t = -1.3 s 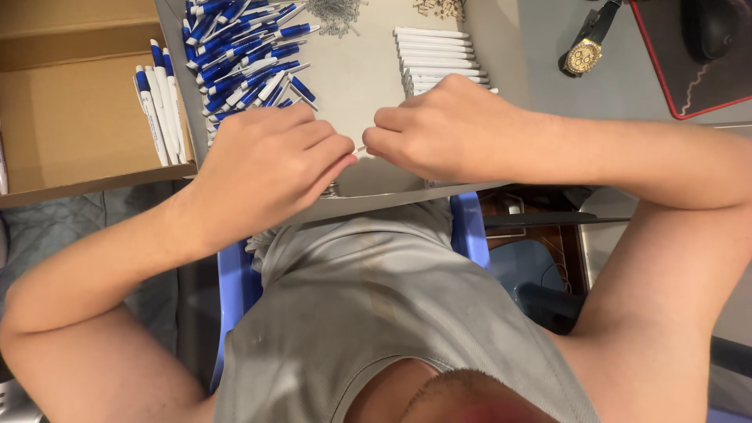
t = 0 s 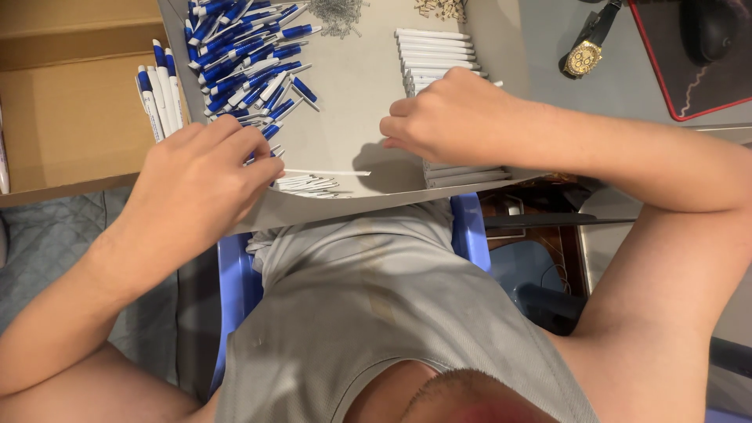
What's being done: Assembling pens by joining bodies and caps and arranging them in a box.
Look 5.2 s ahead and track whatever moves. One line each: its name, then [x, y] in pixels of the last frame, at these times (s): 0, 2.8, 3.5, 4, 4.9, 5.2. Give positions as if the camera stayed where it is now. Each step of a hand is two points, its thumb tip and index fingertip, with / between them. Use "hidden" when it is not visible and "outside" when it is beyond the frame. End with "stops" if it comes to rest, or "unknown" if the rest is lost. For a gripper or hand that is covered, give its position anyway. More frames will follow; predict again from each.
white pen with blue cap: [153, 114] [153, 114] [153, 114] [145, 116] [119, 54] [116, 56]
left hand: [250, 163]/[254, 180] [177, 158]/[199, 158] [155, 107]/[138, 102] [146, 110]/[122, 106] [99, 38]/[63, 10] [113, 71]/[70, 44]
right hand: [386, 139]/[422, 130] [430, 60]/[412, 58] [438, 118]/[424, 115] [441, 137]/[426, 132] [451, 170]/[445, 167] [452, 164]/[441, 157]

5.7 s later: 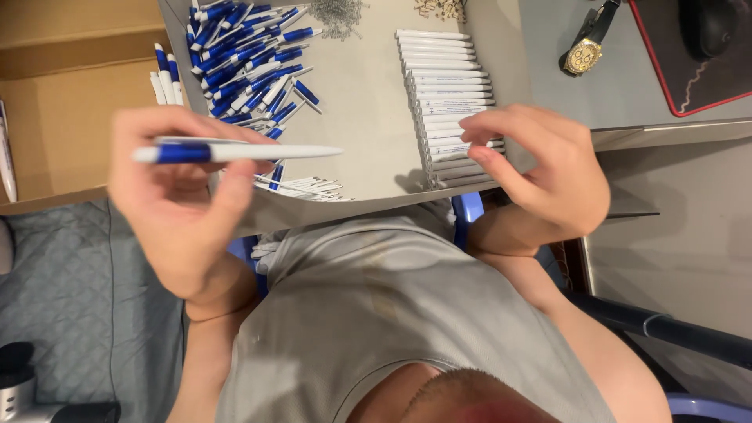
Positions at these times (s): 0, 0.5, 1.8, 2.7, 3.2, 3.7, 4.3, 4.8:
white pen with blue cap: [237, 153] [365, 158] [379, 149] [385, 144] stops
left hand: [254, 155]/[207, 131] [341, 169]/[334, 154] [324, 164]/[327, 149] [318, 159]/[323, 165] [329, 167]/[325, 144] [334, 170]/[328, 153] [335, 170]/[329, 160] [332, 168]/[324, 160]
right hand: [473, 145]/[467, 130] [424, 155]/[415, 122] [460, 129]/[472, 168] [437, 136]/[428, 135] [447, 124]/[445, 130] [457, 115]/[477, 161] [455, 118]/[475, 162] [448, 124]/[454, 143]

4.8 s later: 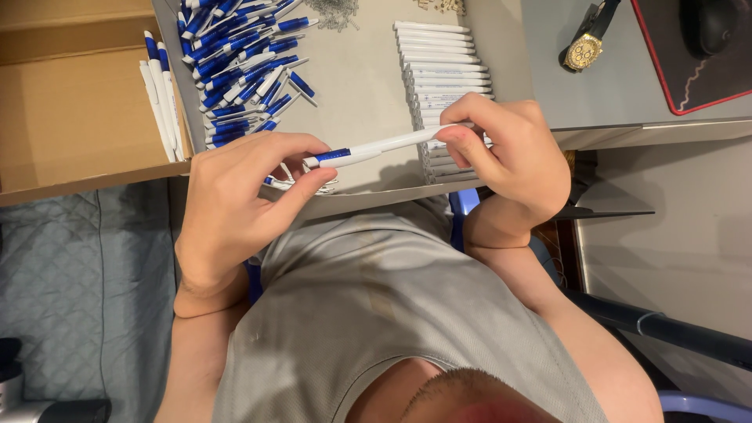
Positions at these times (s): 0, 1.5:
left hand: [329, 166]/[322, 158] [324, 162]/[319, 181]
right hand: [449, 122]/[454, 142] [435, 140]/[451, 132]

